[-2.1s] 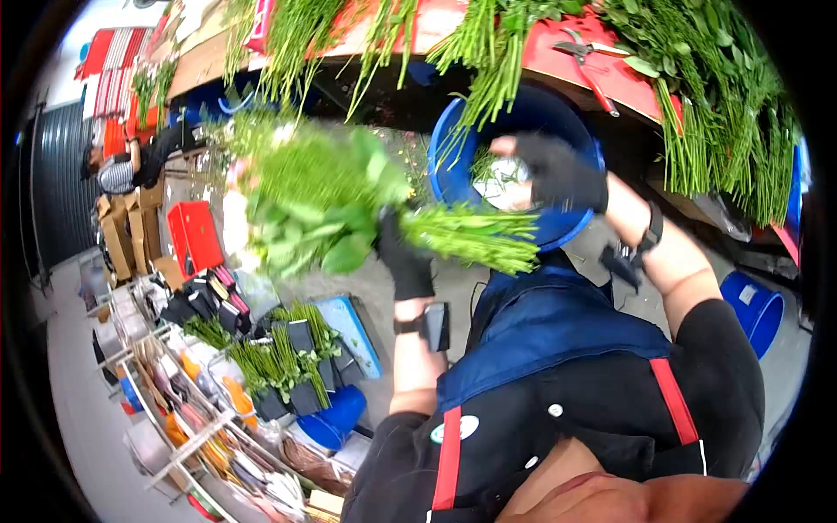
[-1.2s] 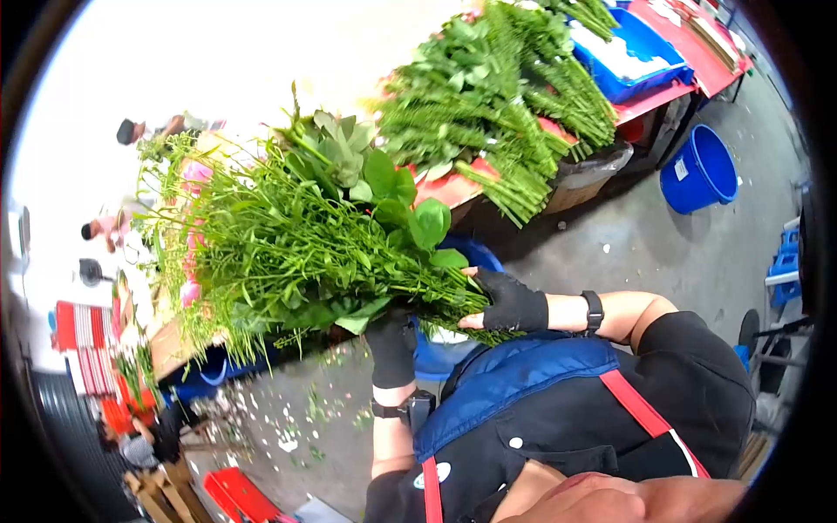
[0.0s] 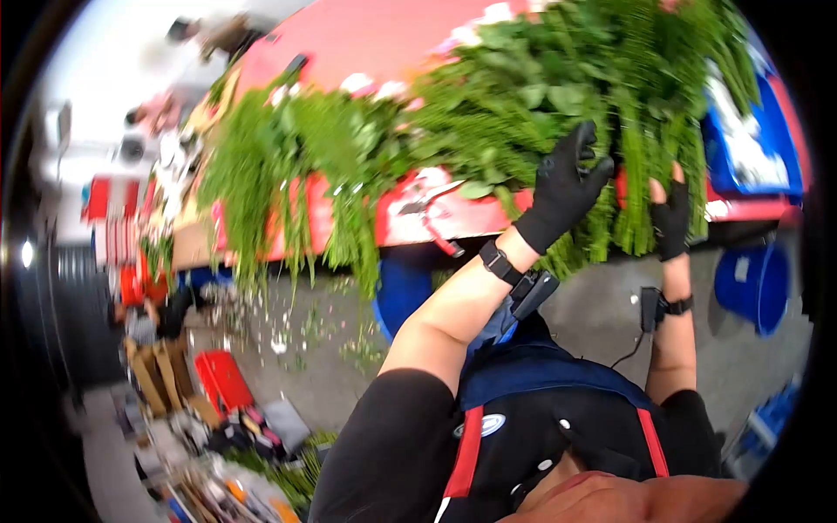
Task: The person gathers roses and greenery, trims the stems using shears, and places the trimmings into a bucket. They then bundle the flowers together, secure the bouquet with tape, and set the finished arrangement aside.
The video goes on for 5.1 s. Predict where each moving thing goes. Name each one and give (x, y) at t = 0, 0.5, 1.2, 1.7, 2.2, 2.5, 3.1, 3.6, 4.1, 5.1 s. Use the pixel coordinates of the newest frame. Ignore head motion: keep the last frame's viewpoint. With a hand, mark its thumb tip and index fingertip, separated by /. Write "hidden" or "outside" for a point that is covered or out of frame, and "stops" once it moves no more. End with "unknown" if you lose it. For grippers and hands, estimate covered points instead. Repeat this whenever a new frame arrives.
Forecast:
white and pink rose bouquet: (353, 170) (353, 170) (371, 182) (257, 220) (229, 259) (223, 273) (216, 290) (225, 281) (252, 258) (274, 255)
leafy rose bouquet with short stems: hidden (324, 179) (324, 179) (324, 179) (354, 158) (354, 118) (496, 86) (516, 109) (518, 133) (523, 125)
left hand: (606, 169)/(581, 127) (368, 235)/(342, 223) (299, 246)/(299, 237) (270, 280)/(275, 265) (269, 312)/(264, 300) (263, 323)/(259, 312) (279, 344)/(274, 329) (303, 358)/(296, 341) (322, 349)/(318, 333) (283, 299)/(287, 289)
right hand: (655, 183)/(674, 164) (562, 201)/(567, 185) (343, 205)/(353, 204) (329, 206)/(351, 206) (340, 194)/(354, 191) (348, 185)/(365, 164) (518, 200)/(543, 152) (535, 201)/(572, 165) (512, 230)/(538, 210) (289, 294)/(289, 290)

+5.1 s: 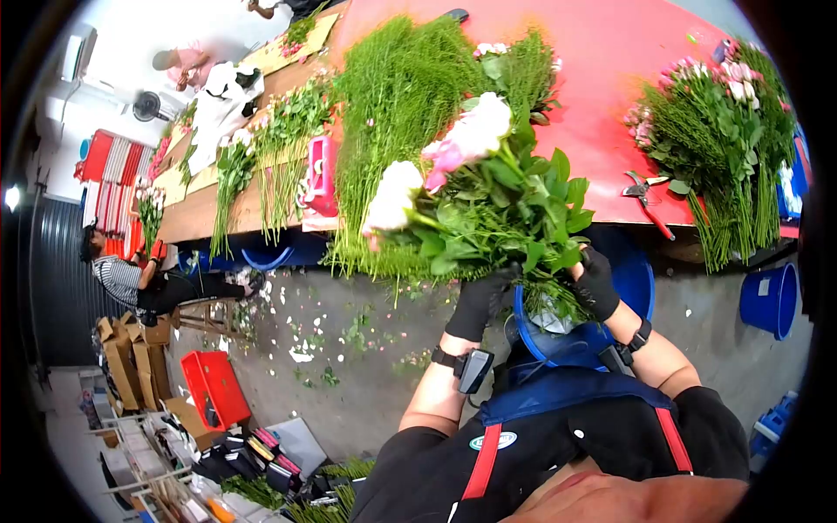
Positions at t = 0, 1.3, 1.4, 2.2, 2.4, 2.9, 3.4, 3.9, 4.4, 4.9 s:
white and pink rose bouquet: (490, 209) (402, 279) (407, 279) (561, 278) (549, 304) (442, 331) (425, 378) (477, 367) (510, 373) (497, 378)
small bunch of greenery and roses: (528, 81) (551, 81) (579, 72) hidden hidden hidden hidden hidden hidden hidden
red-handled pruning shears: (645, 196) (645, 196) (645, 196) (645, 196) (645, 196) (645, 196) (645, 201) (653, 254) (652, 358) (625, 370)
left hand: (506, 275)/(509, 262) (442, 332)/(443, 319) (450, 327)/(452, 316) (588, 338)/(595, 315) (594, 358)/(598, 332) (486, 367)/(486, 338) (422, 399)/(413, 362) (449, 383)/(408, 351) (488, 364)/(490, 337) (474, 376)/(483, 355)
right hand: (567, 260)/(561, 255) (553, 119)/(561, 122) (589, 117)/(590, 112) (636, 308)/(622, 294) (617, 342)/(604, 322) (628, 260)/(627, 231) (665, 238)/(661, 187) (662, 283)/(664, 265) (659, 380)/(652, 369) (626, 389)/(625, 371)

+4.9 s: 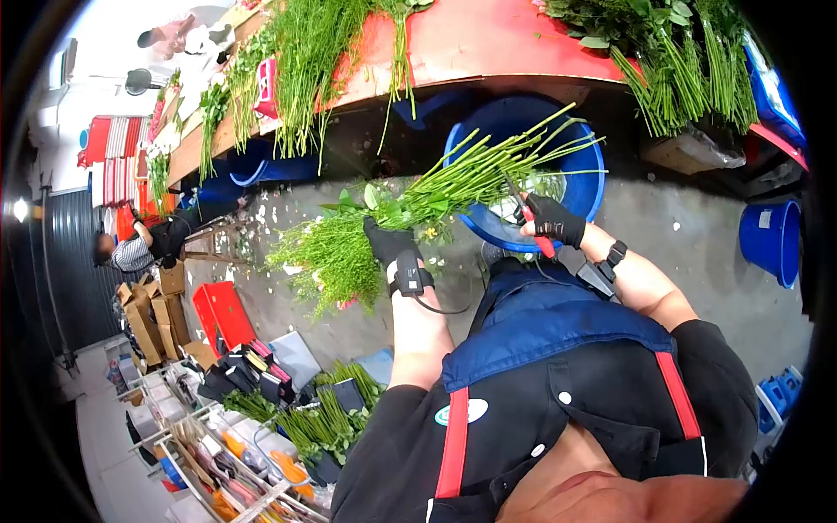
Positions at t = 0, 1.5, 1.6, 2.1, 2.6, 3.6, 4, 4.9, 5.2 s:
white and pink rose bouquet: (392, 222) (381, 240) (381, 238) (392, 237) (391, 239) (396, 249) (395, 255) (388, 255) (379, 256)
red-handled pruning shears: (527, 214) (523, 231) (519, 234) (513, 220) (514, 209) (520, 221) (510, 211) (503, 209) (481, 202)
left hand: (365, 216)/(379, 200) (354, 241)/(367, 226) (354, 241)/(369, 226) (369, 237)/(383, 224) (373, 237)/(384, 221) (378, 247)/(389, 233) (387, 244)/(396, 234) (372, 252)/(382, 239) (364, 250)/(376, 237)
right hand: (522, 231)/(525, 214) (516, 241)/(517, 232) (513, 242)/(517, 238) (507, 234)/(500, 211) (514, 223)/(513, 213) (519, 240)/(510, 208) (514, 229)/(511, 214) (492, 221)/(499, 211) (474, 213)/(482, 206)

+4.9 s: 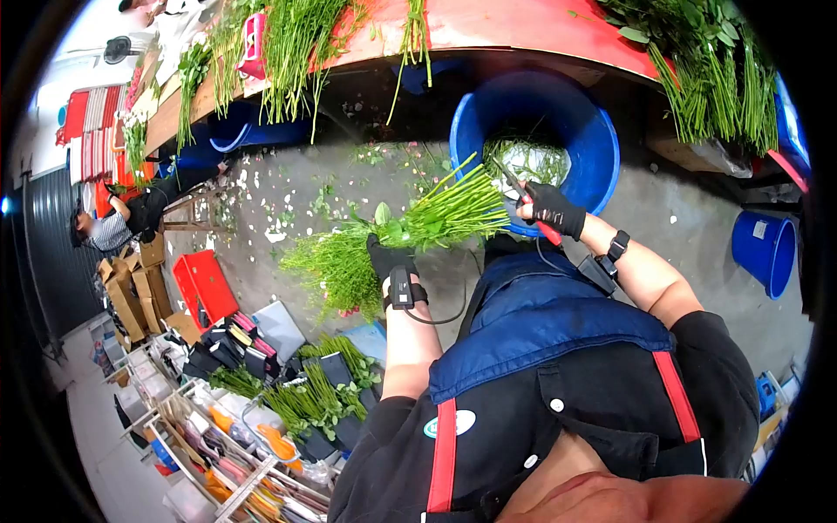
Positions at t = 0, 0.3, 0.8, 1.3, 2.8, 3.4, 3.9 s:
white and pink rose bouquet: (390, 238) (379, 238) (324, 227) (324, 81) (703, 5) outside outside
red-handled pruning shears: (527, 200) (504, 189) (515, 1) (527, 11) stops
left hand: (372, 234)/(383, 219) (362, 231)/(375, 216) (317, 231)/(331, 216) (361, 96)/(386, 83) (696, 18)/(682, 10) (729, 63)/(716, 47) (734, 63)/(726, 46)
right hand: (517, 214)/(523, 202) (498, 202)/(505, 195) (512, 23)/outside (482, 175)/(472, 106) (757, 81)/(750, 65) (762, 77)/(750, 56) (752, 78)/(736, 55)

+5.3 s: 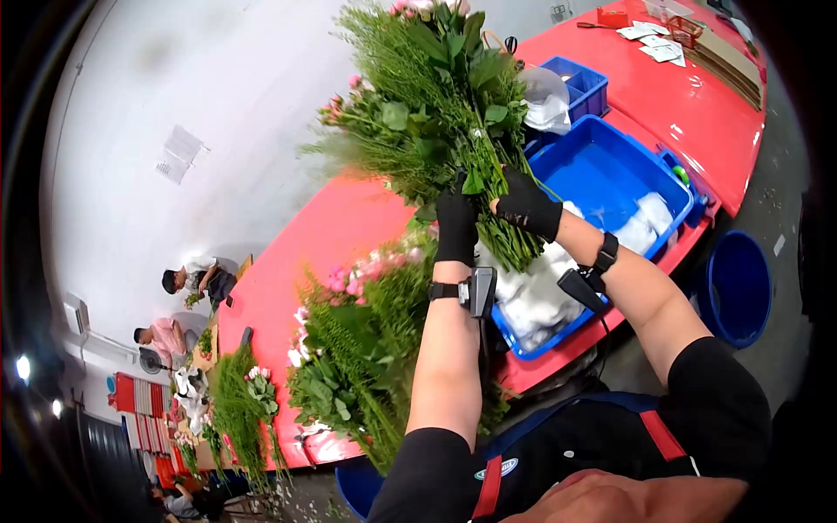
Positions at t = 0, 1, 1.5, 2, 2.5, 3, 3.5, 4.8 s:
pink rose and greenery bouquet: (458, 124) (487, 136) (433, 272) (433, 272) hidden hidden hidden hidden
left hand: (465, 202)/(463, 169) (530, 227)/(512, 215) (475, 517)/(468, 503) outside outside outside outside (239, 487)/(236, 480)
right hand: (492, 207)/(486, 183) (549, 201)/(544, 173) (557, 434)/(560, 430) outside outside outside outside (239, 434)/(245, 425)

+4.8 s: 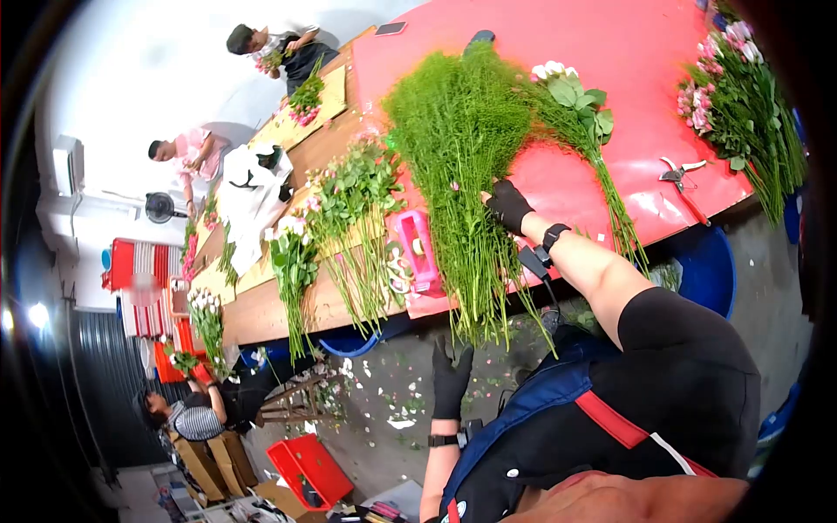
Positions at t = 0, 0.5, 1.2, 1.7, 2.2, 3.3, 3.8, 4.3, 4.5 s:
handful of feathery green stems: hidden hidden hidden hidden hidden (503, 260) (475, 224) (310, 236) (304, 293)
left hand: (470, 351)/(441, 338) (499, 313)/(487, 298) (375, 366)/(377, 359) (357, 393)/(363, 389) (365, 358)/(368, 346) (476, 313)/(482, 295) (467, 275)/(475, 272) (338, 351)/(350, 349) (343, 349)/(348, 349)
right hand: (483, 195)/(497, 176) (608, 210)/(621, 195) (515, 289)/(518, 280) (442, 342)/(449, 340) (484, 269)/(493, 275) (535, 285)/(524, 295) (487, 289)/(478, 296) (361, 347)/(368, 333) (340, 356)/(346, 353)

